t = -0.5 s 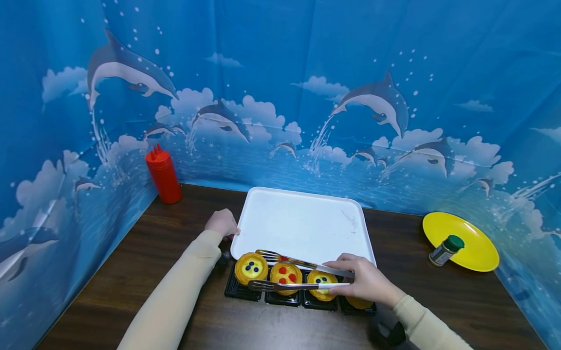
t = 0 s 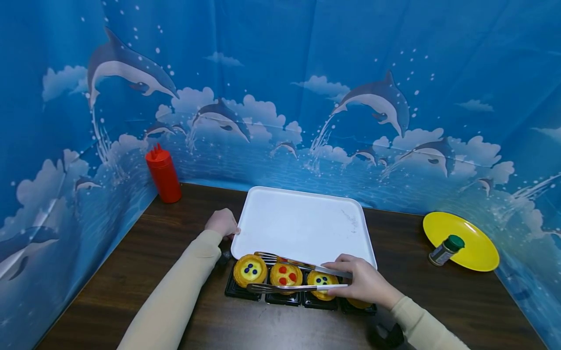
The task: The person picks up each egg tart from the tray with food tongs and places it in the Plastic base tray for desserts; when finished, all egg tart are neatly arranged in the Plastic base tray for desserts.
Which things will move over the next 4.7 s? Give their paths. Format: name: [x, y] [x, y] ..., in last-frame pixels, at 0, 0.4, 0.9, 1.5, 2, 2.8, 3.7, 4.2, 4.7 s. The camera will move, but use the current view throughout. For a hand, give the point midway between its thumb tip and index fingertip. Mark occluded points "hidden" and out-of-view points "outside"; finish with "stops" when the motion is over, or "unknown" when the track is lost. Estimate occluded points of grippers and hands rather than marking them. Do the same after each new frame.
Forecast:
metal food tongs: [301, 276] [298, 277] [298, 273] [307, 267] [323, 257] [370, 236] [396, 242] [401, 244] [400, 248]
right hand: [317, 280] [315, 281] [316, 278] [323, 273] [340, 268] [380, 257] [402, 264] stops

